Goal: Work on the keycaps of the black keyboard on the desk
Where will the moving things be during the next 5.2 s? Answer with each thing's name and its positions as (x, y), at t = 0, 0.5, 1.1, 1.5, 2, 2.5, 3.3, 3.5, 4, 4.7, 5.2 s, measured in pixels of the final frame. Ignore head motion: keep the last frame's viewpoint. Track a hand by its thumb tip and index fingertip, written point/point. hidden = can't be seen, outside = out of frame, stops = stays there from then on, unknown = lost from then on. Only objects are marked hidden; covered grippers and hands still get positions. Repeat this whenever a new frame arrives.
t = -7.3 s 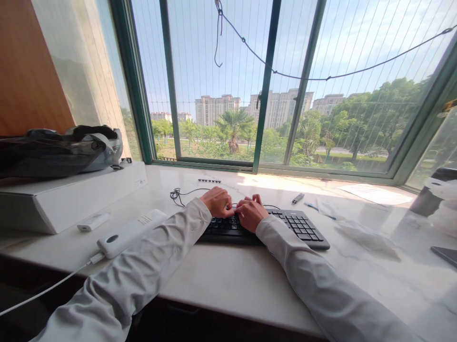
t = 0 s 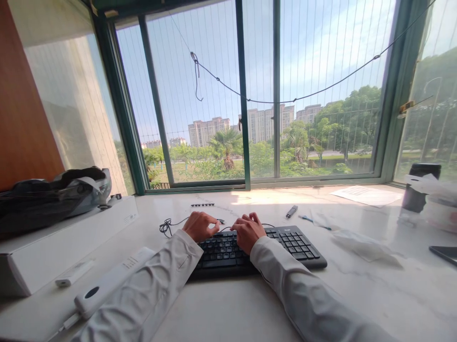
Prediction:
black keyboard: (256, 253) (256, 253) (256, 253) (256, 253) (246, 252) (241, 255) (235, 248) (234, 248) (231, 247) (237, 247) (247, 246)
black keycap: (213, 204) (213, 204) hidden hidden hidden hidden (198, 211) (192, 202) (194, 203) hidden hidden
left hand: (218, 223)/(218, 225) (208, 209)/(205, 212) (214, 204)/(214, 205) (216, 199)/(217, 201) (212, 201)/(214, 202) (202, 210)/(202, 213) (200, 210)/(202, 212) (194, 201)/(197, 204) (195, 202)/(197, 203) (196, 201)/(195, 204) (197, 204)/(194, 207)
right hand: (238, 231)/(231, 233) (238, 236)/(234, 237) (238, 236)/(236, 237) (237, 232)/(234, 233) (221, 256)/(226, 227) (221, 263)/(226, 222) (217, 268)/(221, 220) (216, 270)/(220, 220) (214, 272)/(217, 222) (214, 271)/(219, 222) (214, 266)/(223, 222)

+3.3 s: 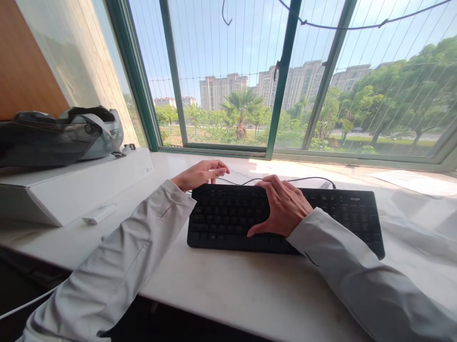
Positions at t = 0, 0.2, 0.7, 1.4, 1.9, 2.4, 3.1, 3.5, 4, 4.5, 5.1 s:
black keyboard: (280, 219) (279, 219) (275, 218) (282, 219) (292, 219) (291, 219) (277, 220) (276, 219) (273, 224) (279, 231) (280, 234)
black keycap: (227, 171) (218, 161) (219, 162) hidden hidden hidden hidden hidden hidden hidden (242, 196)
left hand: (229, 170)/(229, 174) (219, 160)/(222, 164) (220, 161)/(221, 164) (223, 160)/(218, 163) (223, 163)/(218, 166) unknown
right hand: (248, 235)/(253, 185) (247, 236)/(253, 185) (245, 239)/(250, 186) (245, 237)/(251, 186) (244, 232)/(255, 188) (244, 232)/(254, 188) (245, 239)/(248, 187) (245, 238)/(248, 187) (244, 229)/(246, 187) (246, 222)/(249, 203) (251, 211)/(250, 201)

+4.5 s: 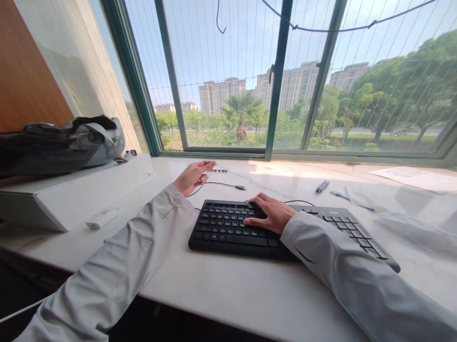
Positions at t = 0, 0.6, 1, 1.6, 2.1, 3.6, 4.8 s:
left hand: (218, 163)/(218, 166) (243, 201)/(242, 194) (247, 206)/(245, 204) (244, 208)/(246, 207) (244, 206)/(246, 204) (243, 206)/(245, 204) (239, 210)/(246, 208)
right hand: (245, 222)/(248, 204) (249, 211)/(249, 202) (258, 202)/(254, 204) (270, 206)/(270, 204) (269, 206)/(268, 202) (272, 209)/(270, 206) (251, 211)/(248, 212)

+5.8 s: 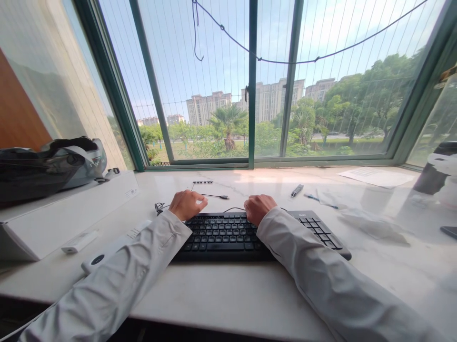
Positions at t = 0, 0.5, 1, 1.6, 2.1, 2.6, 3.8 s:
black keycap: (211, 182) (211, 182) hidden hidden hidden (228, 184) (221, 215)
left hand: (207, 200)/(206, 201) (212, 191)/(208, 194) (215, 181)/(215, 181) (213, 182)/(213, 183) (220, 178)/(218, 180) (229, 188)/(230, 183) (222, 215)/(224, 212)

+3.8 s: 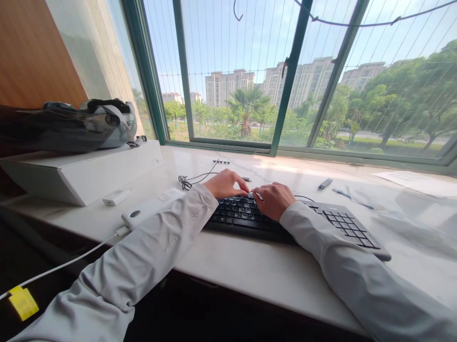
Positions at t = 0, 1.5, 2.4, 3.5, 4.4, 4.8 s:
left hand: (248, 195)/(249, 193) (245, 195)/(244, 193) (245, 194)/(246, 194) (239, 181)/(233, 185) (231, 173)/(227, 177) (237, 170)/(232, 174)

